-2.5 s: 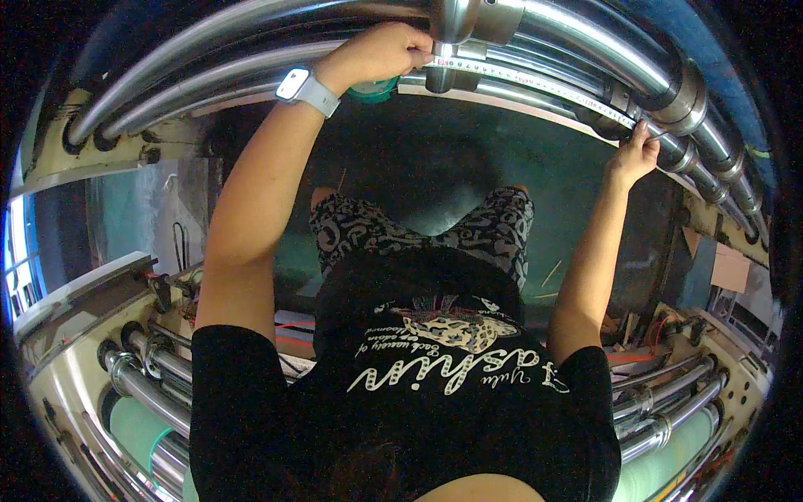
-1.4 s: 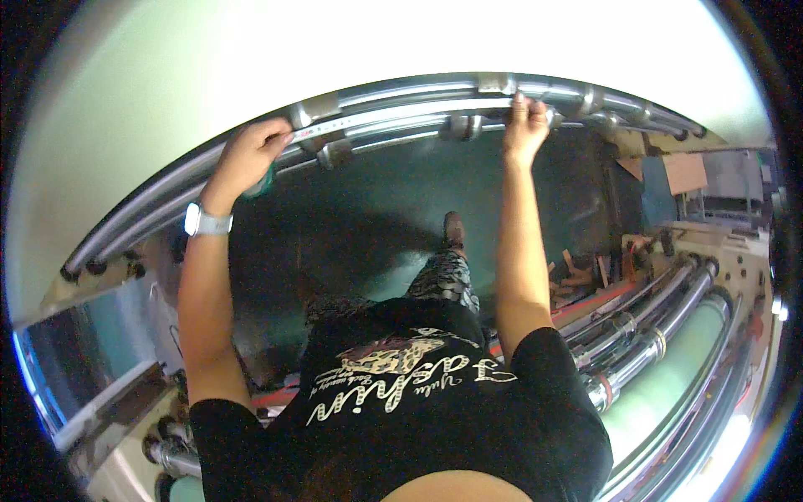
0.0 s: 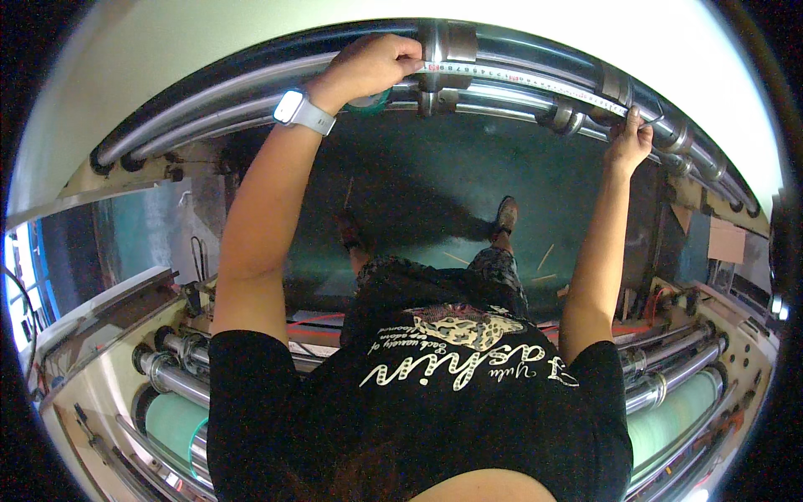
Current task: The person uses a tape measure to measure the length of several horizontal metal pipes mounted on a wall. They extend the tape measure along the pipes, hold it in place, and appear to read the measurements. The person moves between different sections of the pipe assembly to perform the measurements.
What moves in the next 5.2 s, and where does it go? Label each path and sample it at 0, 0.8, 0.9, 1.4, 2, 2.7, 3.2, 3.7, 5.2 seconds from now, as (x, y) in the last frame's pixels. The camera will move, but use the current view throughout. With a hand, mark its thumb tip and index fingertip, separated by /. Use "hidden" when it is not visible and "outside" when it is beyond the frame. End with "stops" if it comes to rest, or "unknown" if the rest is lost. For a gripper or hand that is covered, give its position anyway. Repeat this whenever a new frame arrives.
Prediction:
green tape measure with white blade: (369, 100) (444, 113) (461, 112) (533, 104) (500, 101) (579, 126) (651, 150) (635, 141) (530, 193)
small metal hex key: (652, 120) (681, 153) (685, 159) (682, 147) (678, 137) (695, 155) (716, 172) (720, 175) (526, 333)
left hand: (421, 64)/(407, 69) (494, 87)/(485, 92) (508, 88)/(498, 92) (524, 79)/(512, 71) (535, 80)/(524, 73) (601, 109)/(592, 102) (669, 138)/(663, 126) (662, 127)/(655, 112) (534, 194)/(531, 191)
right hand: (636, 110)/(631, 120) (665, 147)/(661, 152) (669, 150)/(665, 155) (669, 142)/(664, 145) (669, 136)/(664, 137) (687, 156)/(685, 157) (713, 171)/(711, 173) (713, 170)/(712, 171) (511, 329)/(513, 332)

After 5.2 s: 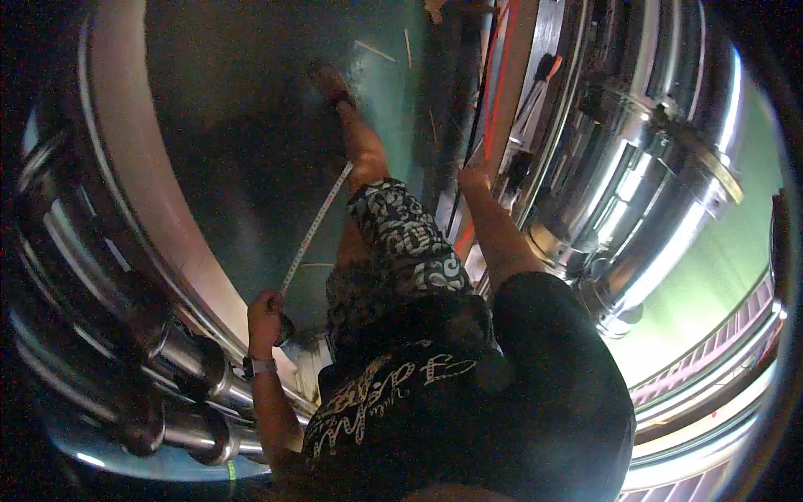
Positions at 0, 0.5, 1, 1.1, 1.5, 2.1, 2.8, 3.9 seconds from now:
green tape measure with white blade: (284, 329) (262, 299) (282, 292) (281, 292) (279, 295) (284, 293) (184, 460) (87, 401)
left hand: (278, 300)/(277, 302) (258, 269)/(261, 272) (278, 263)/(279, 264) (277, 263)/(278, 264) (275, 270)/(276, 270) (258, 249)/(261, 252) (145, 388)/(141, 382) (101, 356)/(94, 351)
right hand: (459, 186)/(466, 172) (468, 226)/(476, 216) (447, 218)/(453, 211) (443, 217)/(449, 209) (449, 226)/(453, 220) (305, 151)/(292, 150) unknown

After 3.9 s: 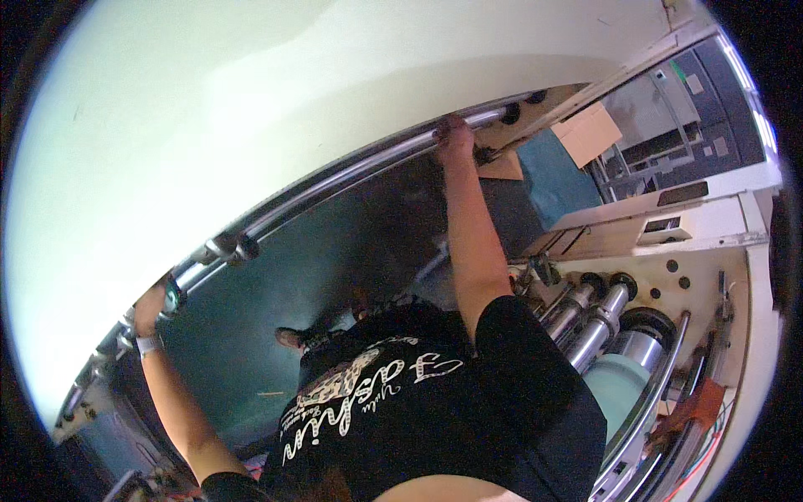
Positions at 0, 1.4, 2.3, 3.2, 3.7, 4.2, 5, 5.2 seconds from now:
green tape measure with white blade: (172, 297) (194, 315) (439, 358) (329, 483) (331, 479) (330, 479) (348, 449) (370, 385)
left hand: (162, 278)/(159, 266) (209, 277)/(208, 268) (460, 353)/(454, 354) (509, 363)/(507, 360) (511, 361)/(510, 359) (516, 362)/(513, 359) (488, 361)/(485, 360) (447, 342)/(445, 341)
right hand: (452, 116)/(448, 116) (461, 156)/(449, 152) (441, 368)/(438, 356) (342, 475)/(335, 476) (348, 475)/(342, 474) (350, 476)/(345, 474) (359, 440)/(350, 434) (389, 379)/(386, 371)

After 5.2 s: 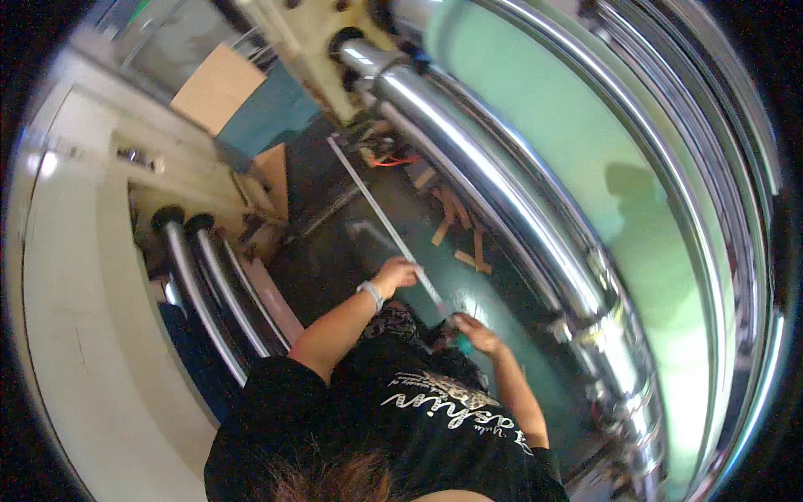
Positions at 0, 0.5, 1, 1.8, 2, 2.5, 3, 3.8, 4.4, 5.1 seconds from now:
green tape measure with white blade: (462, 340) (322, 228) (274, 162) (223, 76) (200, 92) (168, 135) (151, 169) (146, 247) (162, 336) (224, 426)
left hand: (414, 263)/(415, 263) (313, 217)/(316, 217) (265, 155)/(272, 153) (217, 74)/(218, 73) (195, 92)/(196, 90) (161, 142)/(161, 139) (146, 178)/(147, 177) (147, 255)/(146, 255) (165, 346)/(164, 346) (228, 438)/(227, 436)
right hand: (454, 322)/(452, 317) (403, 260)/(406, 259) (329, 169)/(332, 168) (252, 77)/(256, 81) (234, 63)/(236, 69) (189, 80)/(193, 82) (148, 132)/(151, 133) (111, 220)/(115, 222) (126, 292)/(131, 294) (170, 394)/(175, 394)

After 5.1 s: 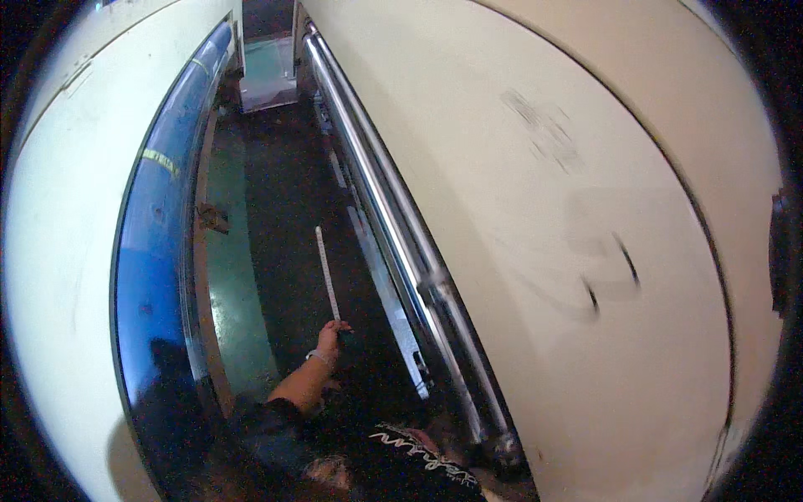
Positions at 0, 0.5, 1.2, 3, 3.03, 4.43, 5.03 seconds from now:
green tape measure with white blade: (344, 336) (313, 275) (355, 222) (397, 169) (399, 168) (397, 173) (387, 167)
left hand: (348, 316)/(352, 318) (329, 267)/(329, 274) (367, 222)/(363, 226) (413, 178)/(417, 177) (413, 179)/(418, 178) (411, 182)/(413, 181) (403, 179)/(402, 180)
right hand: (414, 414)/(410, 409) (389, 334)/(384, 332) (365, 249)/(364, 250) (485, 372)/(482, 367) (484, 372)/(481, 366) (389, 305)/(377, 301) (385, 299)/(376, 293)

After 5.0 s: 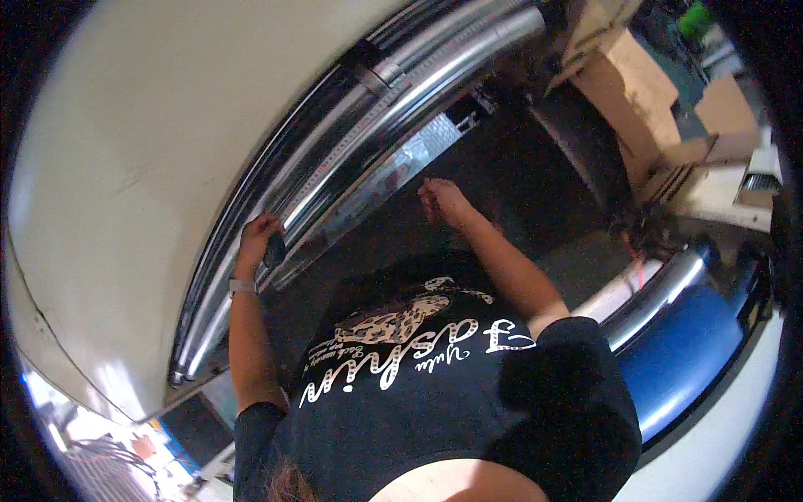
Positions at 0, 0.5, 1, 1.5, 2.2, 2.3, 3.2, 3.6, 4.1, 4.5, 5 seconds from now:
green tape measure with white blade: (274, 248) (269, 245) (277, 252) (322, 277) (367, 306) (377, 303) (367, 278) (371, 273) (374, 273) (377, 276) (381, 284)
left hand: (278, 223)/(280, 223) (271, 221)/(272, 220) (282, 227)/(283, 229) (334, 265)/(332, 271) (370, 298)/(368, 300) (375, 296)/(375, 299) (372, 272)/(367, 274) (374, 268)/(370, 271) (378, 268)/(374, 273) (388, 271)/(382, 277) (387, 276)/(384, 279)
right hand: (426, 181)/(422, 193) (414, 230)/(409, 238) (424, 237)/(418, 245) (450, 241)/(443, 246) (428, 275)/(421, 278) (434, 275)/(426, 277) (474, 260)/(467, 260) (476, 262)/(469, 261) (481, 259)/(475, 257) (487, 252)/(482, 249) (476, 228)/(474, 222)

